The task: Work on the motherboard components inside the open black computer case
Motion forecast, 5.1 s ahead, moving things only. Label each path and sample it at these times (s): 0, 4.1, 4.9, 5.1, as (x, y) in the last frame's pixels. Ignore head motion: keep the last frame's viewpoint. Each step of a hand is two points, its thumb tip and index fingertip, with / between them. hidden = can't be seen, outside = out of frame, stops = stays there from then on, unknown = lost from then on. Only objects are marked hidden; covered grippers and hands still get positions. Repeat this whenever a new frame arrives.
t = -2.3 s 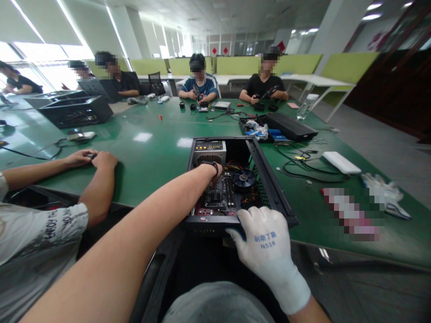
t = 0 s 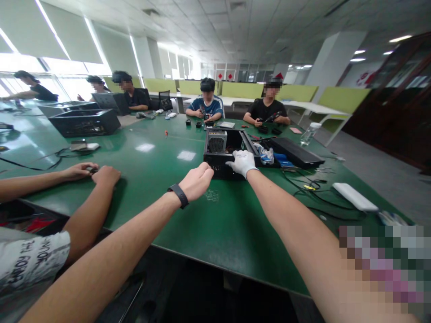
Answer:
open black computer case: (228, 153) (243, 222) stops
left hand: (210, 170)/(212, 177) (221, 213)/(223, 204) (221, 216)/(223, 206) (218, 217)/(220, 207)
right hand: (231, 163)/(234, 157) (248, 278)/(256, 270) stops

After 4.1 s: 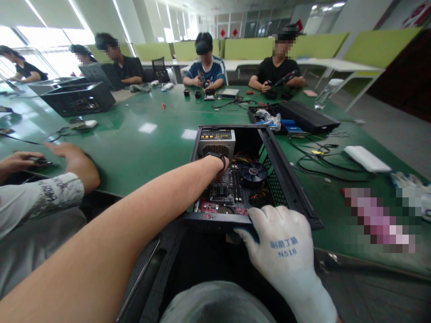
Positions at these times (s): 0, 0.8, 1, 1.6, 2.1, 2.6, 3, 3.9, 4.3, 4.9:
open black computer case: (241, 179) (241, 179) (241, 179) (241, 179) (241, 178) (240, 179) (241, 179) (241, 180) (233, 153) (226, 119)
right hand: (244, 226)/(252, 219) (243, 226)/(252, 220) (243, 226)/(252, 219) (243, 226)/(252, 219) (243, 226)/(252, 220) (242, 226)/(252, 219) (243, 226)/(252, 220) (243, 227)/(251, 220) (233, 174)/(244, 168) (231, 128)/(235, 120)

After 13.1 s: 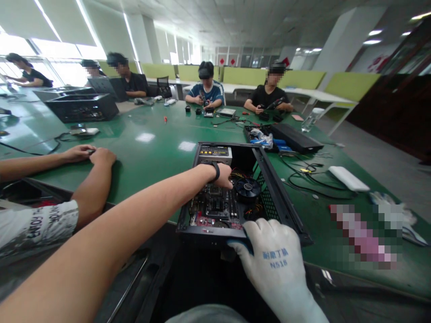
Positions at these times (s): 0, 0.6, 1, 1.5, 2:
open black computer case: (236, 195) (229, 143) (229, 137) (232, 157) (239, 194)
left hand: (229, 188)/(225, 181) (214, 139)/(213, 141) (211, 153)/(208, 155) (220, 148)/(216, 140) (225, 191)/(224, 185)
right hand: (237, 238)/(248, 234) (231, 148)/(236, 143) (229, 142)/(233, 136) (229, 169)/(238, 165) (245, 238)/(250, 231)

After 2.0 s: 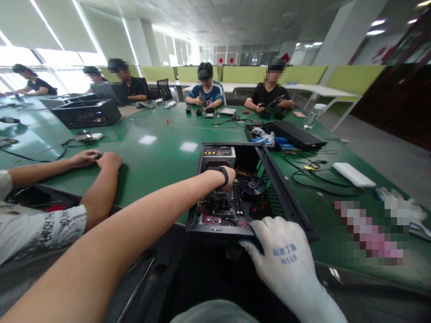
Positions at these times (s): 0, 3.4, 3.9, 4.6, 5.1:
open black computer case: (242, 194) (243, 195) (243, 196) (243, 195) (237, 176)
right hand: (249, 237)/(254, 231) (248, 243)/(255, 237) (247, 243)/(255, 237) (248, 243)/(255, 237) (240, 199)/(250, 194)

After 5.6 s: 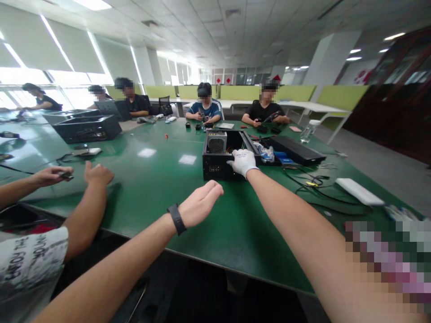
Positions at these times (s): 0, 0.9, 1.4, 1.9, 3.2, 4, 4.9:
open black computer case: (228, 155) (231, 177) (239, 216) (243, 226) stops
left hand: (220, 185)/(222, 196) (219, 166)/(220, 166) (226, 206)/(223, 200) (215, 223)/(219, 210) (214, 223)/(219, 208) (215, 223)/(219, 210) (223, 222)/(222, 210)
right hand: (231, 162)/(235, 156) (229, 193)/(238, 186) (246, 265)/(254, 257) (253, 292)/(260, 281) stops

